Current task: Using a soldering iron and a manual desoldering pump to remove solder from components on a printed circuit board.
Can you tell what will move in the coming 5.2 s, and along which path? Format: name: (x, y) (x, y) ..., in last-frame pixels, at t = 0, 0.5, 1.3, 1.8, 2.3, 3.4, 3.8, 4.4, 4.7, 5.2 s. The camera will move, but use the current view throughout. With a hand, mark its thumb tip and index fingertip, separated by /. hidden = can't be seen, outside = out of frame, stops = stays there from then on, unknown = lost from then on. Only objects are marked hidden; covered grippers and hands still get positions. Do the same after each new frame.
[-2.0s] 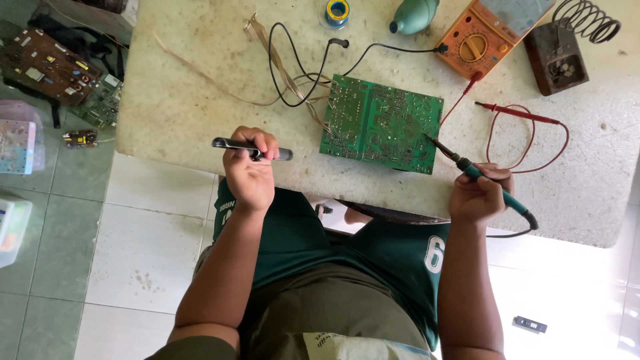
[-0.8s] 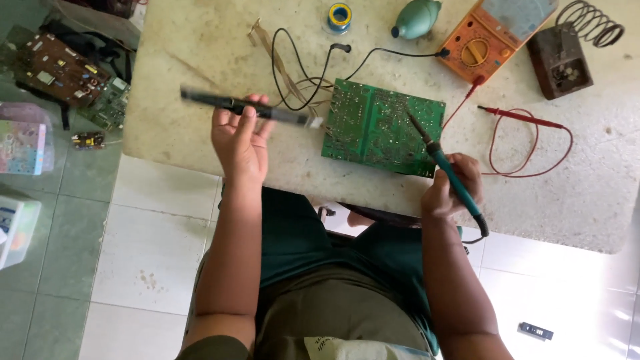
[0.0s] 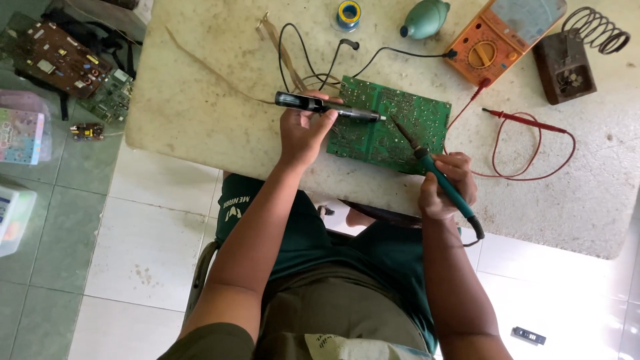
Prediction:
black and silver desoldering pump: (330, 108) (327, 107) (327, 108) (330, 109) (331, 110) (258, 139) (285, 155) (282, 145) (269, 152) (258, 148)
left hand: (337, 111)/(327, 99) (331, 110)/(323, 99) (334, 111)/(324, 100) (330, 111)/(326, 102) (330, 111)/(328, 103) (264, 134)/(274, 141) (276, 159)/(302, 172) (292, 144)/(302, 157) (286, 146)/(288, 151) (276, 153)/(271, 146)

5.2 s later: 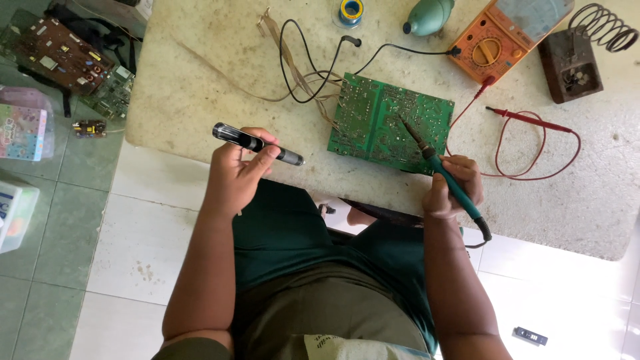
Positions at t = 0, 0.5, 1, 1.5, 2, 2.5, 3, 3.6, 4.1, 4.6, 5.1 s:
black and silver desoldering pump: (258, 145) (281, 127) (251, 125) (282, 135) (301, 132) (249, 139) (375, 103) (378, 96) stops
teal-handled soldering iron: (443, 174) (446, 172) (448, 172) (447, 170) (460, 172) (485, 153) (483, 154) stops
left hand: (276, 150)/(271, 144) (277, 124)/(278, 116) (219, 115)/(258, 123) (280, 132)/(299, 149) (304, 137)/(307, 138) (264, 137)/(262, 134) (392, 110)/(385, 98) (390, 98)/(383, 86) stops
right hand: (438, 173)/(443, 168) (440, 172)/(445, 166) (442, 172)/(448, 166) (442, 171)/(448, 165) (454, 173)/(460, 168) (488, 156)/(489, 153) (480, 155)/(486, 154) stops

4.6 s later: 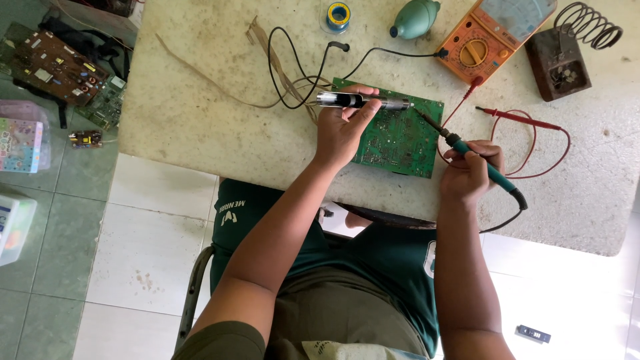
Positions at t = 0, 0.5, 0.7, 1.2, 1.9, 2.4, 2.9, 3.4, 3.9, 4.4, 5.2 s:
black and silver desoldering pump: (364, 101) (365, 101) (366, 101) (368, 102) (368, 103) (367, 102) (331, 118) (282, 155) (282, 170) (289, 157) (283, 151)
teal-handled soldering iron: (469, 154) (469, 154) (469, 154) (469, 153) (470, 153) (469, 153) (468, 153) (468, 153) (469, 154) (469, 155) (485, 161)
left hand: (377, 104)/(371, 92) (377, 102)/(371, 91) (378, 103)/(371, 93) (381, 105)/(375, 94) (380, 105)/(374, 93) (381, 105)/(375, 97) (331, 111)/(335, 109) (270, 165)/(290, 168) (256, 176)/(301, 188) (294, 158)/(301, 177) (300, 152)/(292, 134)
right hand: (467, 156)/(474, 157) (468, 155)/(475, 156) (467, 155)/(475, 156) (468, 154)/(474, 155) (467, 154)/(474, 155) (467, 153)/(474, 155) (466, 155)/(474, 156) (467, 154)/(474, 156) (467, 155)/(474, 157) (467, 155)/(475, 157) (485, 157)/(493, 156)

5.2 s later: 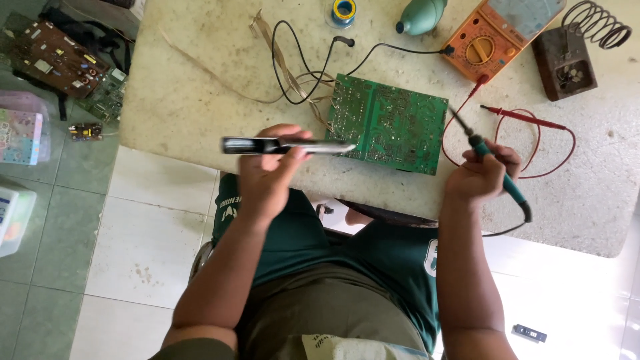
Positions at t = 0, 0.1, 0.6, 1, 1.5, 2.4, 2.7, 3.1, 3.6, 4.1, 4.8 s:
black and silver desoldering pump: (288, 146) (304, 142) (376, 107) (378, 109) (379, 109) (382, 108) (386, 110) (388, 111) (388, 110) (349, 119) (257, 141)
left hand: (305, 147)/(298, 129) (323, 144)/(316, 126) (391, 109)/(386, 95) (392, 112)/(388, 97) (394, 114)/(390, 100) (397, 113)/(393, 92) (402, 119)/(396, 91) (402, 120)/(399, 102) (402, 118)/(399, 104) (362, 124)/(357, 113) (272, 141)/(279, 156)
right hand: (490, 157)/(499, 156) (493, 163)/(499, 158) (491, 154)/(496, 143) (480, 155)/(488, 159) (476, 159)/(487, 164) (476, 158)/(487, 163) (478, 158)/(487, 163) (477, 158)/(487, 163) (477, 157)/(488, 163) (474, 158)/(484, 162) (474, 158)/(482, 163)

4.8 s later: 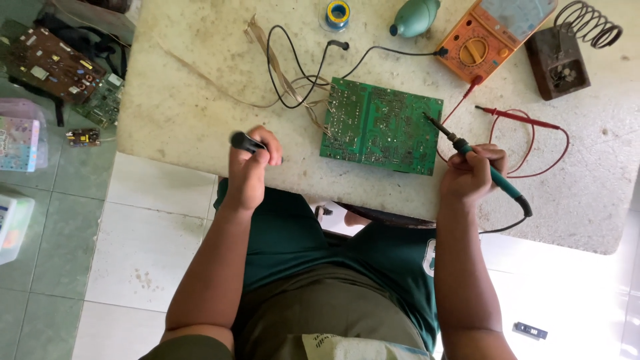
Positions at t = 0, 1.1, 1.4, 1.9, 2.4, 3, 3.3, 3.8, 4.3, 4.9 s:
black and silver desoldering pump: (252, 146) (249, 151) (227, 152) (226, 150) (343, 134) (387, 117) (398, 108) (395, 110) stops
teal-handled soldering iron: (477, 160) (480, 162) (489, 167) (491, 170) (487, 182) stops
left hand: (267, 145)/(274, 160) (247, 149)/(263, 163) (225, 154)/(239, 154) (240, 143)/(238, 146) (351, 138)/(337, 125) (400, 121)/(387, 111) (414, 112)/(401, 101) (409, 111)/(396, 101) (406, 113)/(393, 105) (405, 114)/(393, 106)
right hand: (470, 157)/(477, 161) (472, 158)/(483, 162) (484, 163)/(491, 168) (486, 165)/(492, 171) (481, 172)/(488, 177) stops

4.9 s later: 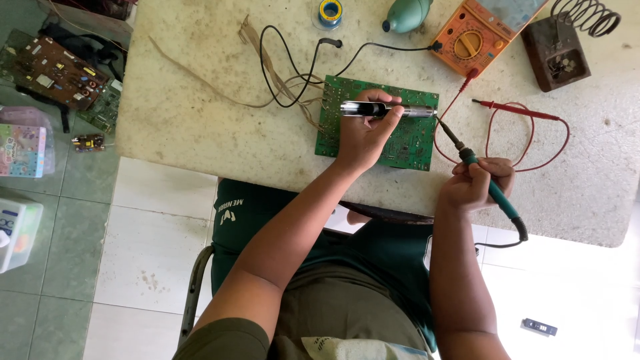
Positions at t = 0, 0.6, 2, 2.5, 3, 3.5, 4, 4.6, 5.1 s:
black and silver desoldering pump: (388, 110) (388, 112) (267, 137) (290, 142) (279, 145) (276, 159) (288, 167) (268, 156) (243, 148)
left hand: (398, 109)/(386, 102) (400, 110)/(389, 103) (290, 137)/(289, 147) (314, 142)/(307, 150) (302, 138)/(292, 156) (275, 172)/(287, 168) (289, 168)/(298, 176) (259, 158)/(274, 166) (256, 148)/(255, 140)

